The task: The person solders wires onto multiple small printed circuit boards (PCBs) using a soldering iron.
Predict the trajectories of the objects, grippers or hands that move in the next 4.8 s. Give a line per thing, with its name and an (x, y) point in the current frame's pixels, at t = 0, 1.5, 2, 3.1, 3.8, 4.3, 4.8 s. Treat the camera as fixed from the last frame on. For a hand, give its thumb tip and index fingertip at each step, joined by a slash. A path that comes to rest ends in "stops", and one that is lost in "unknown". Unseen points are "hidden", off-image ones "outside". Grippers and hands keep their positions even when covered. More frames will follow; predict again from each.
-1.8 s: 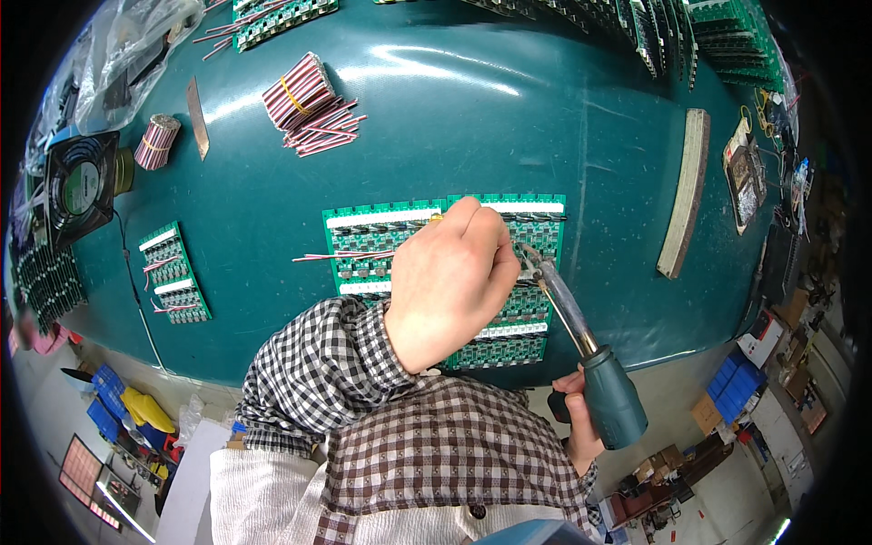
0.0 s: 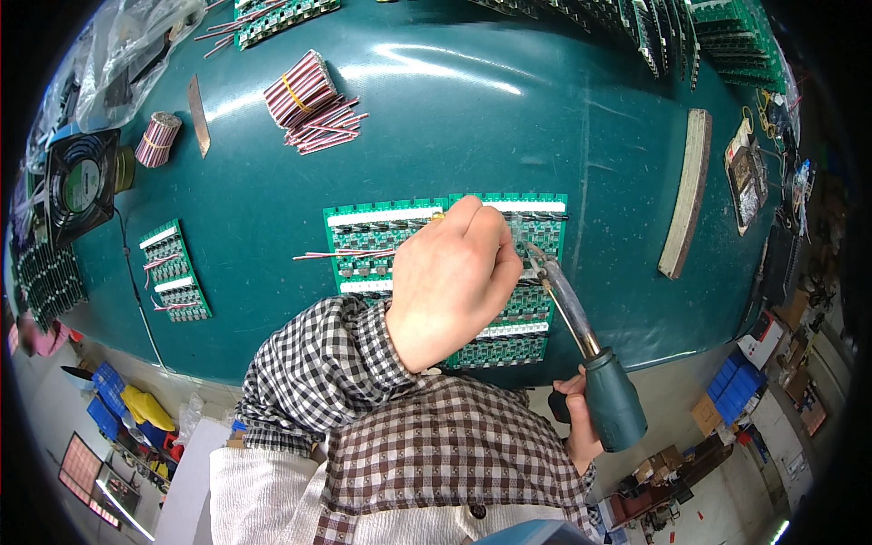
teal soldering gun: (602, 371) (640, 355) (643, 355) (614, 364) stops
short red and white wire: hidden (339, 164) (505, 250) (513, 243) stops
left hand: (499, 248)/(496, 242) (325, 171)/(316, 168) (481, 278)/(505, 257) (509, 244)/(508, 240) stops
right hand: (556, 394)/(582, 368) (616, 377)/(619, 339) (616, 378)/(619, 340) (573, 389)/(596, 360) (568, 385)/(587, 365) stops

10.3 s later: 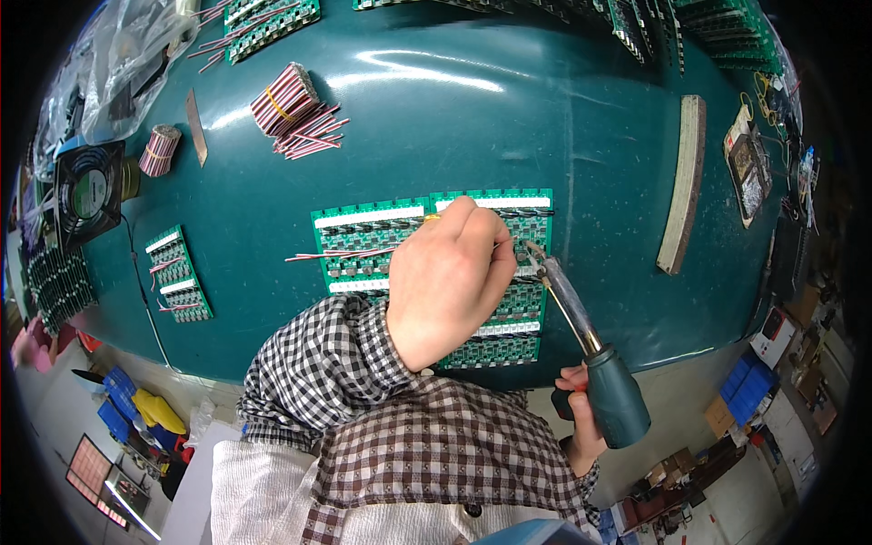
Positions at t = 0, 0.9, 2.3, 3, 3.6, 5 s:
teal soldering gun: (605, 368) (600, 366) (648, 332) (649, 330) (650, 330) (651, 309)
short red and white wire: (507, 241) (511, 240) (503, 241) (499, 240) (501, 239) (474, 234)
left hand: (496, 245)/(497, 237) (499, 246)/(496, 238) (480, 296)/(502, 262) (471, 296)/(512, 243) (472, 290)/(518, 245) (320, 151)/(318, 137)
right hand: (561, 395)/(584, 362) (556, 390)/(582, 360) (640, 368)/(620, 324) (640, 367)/(619, 325) (639, 365)/(620, 323) (647, 328)/(628, 302)

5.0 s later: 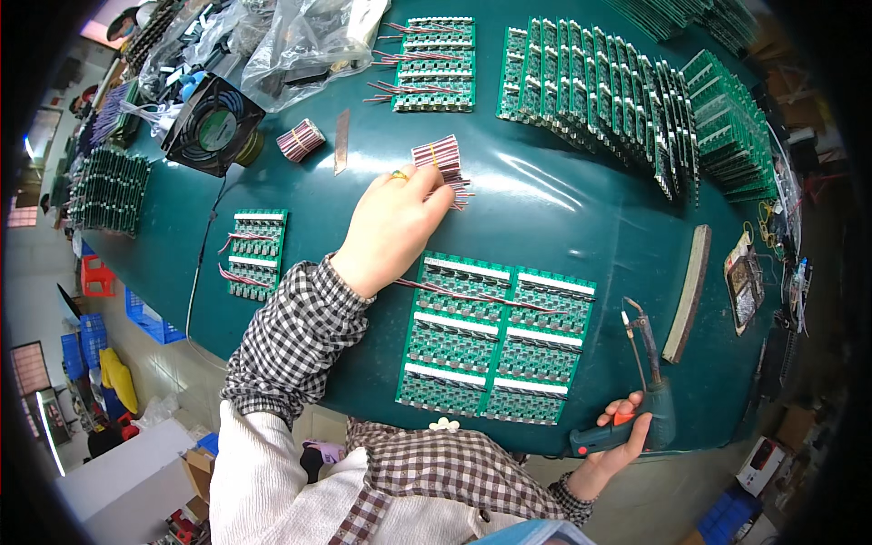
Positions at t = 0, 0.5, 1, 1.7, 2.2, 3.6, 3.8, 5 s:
teal soldering gun: (653, 399) (652, 400) (648, 401) (652, 416) (653, 423) (620, 435) stops
short red and white wire: hidden (455, 206) (502, 254) hidden hidden hidden hidden hidden
left hand: (439, 208)/(444, 197) (441, 208)/(434, 199) (487, 260)/(486, 250) (534, 334)/(551, 320) (550, 328)/(565, 320) (559, 317)/(562, 313) (559, 317)/(562, 313) unknown
right hand: (648, 415)/(634, 394) (648, 414)/(634, 394) (643, 417)/(629, 394) (637, 432)/(632, 407) (636, 441)/(633, 415) (582, 450)/(599, 436) stops

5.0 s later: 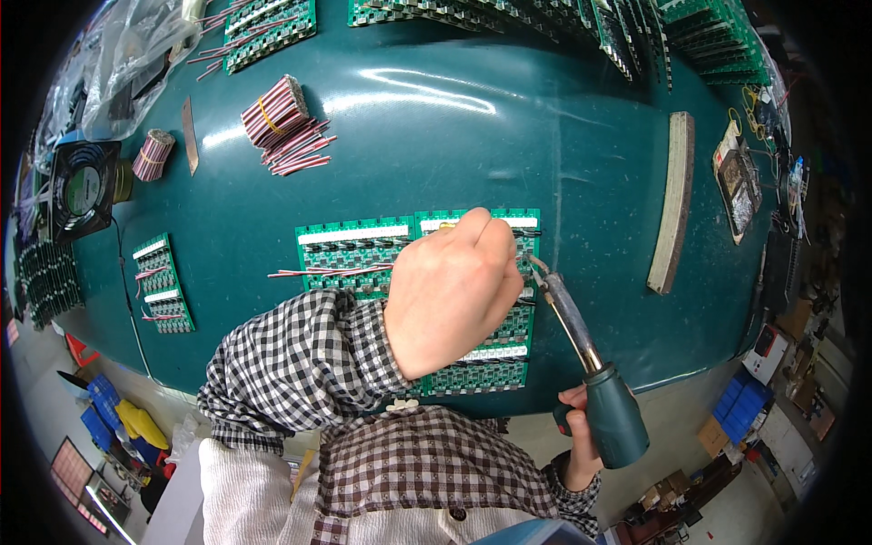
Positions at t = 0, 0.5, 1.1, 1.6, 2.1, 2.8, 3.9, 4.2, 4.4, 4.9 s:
teal soldering gun: (604, 386) (604, 386) (603, 386) (602, 385) (606, 388) (603, 388) (602, 387) (607, 388) (613, 383) (639, 354)

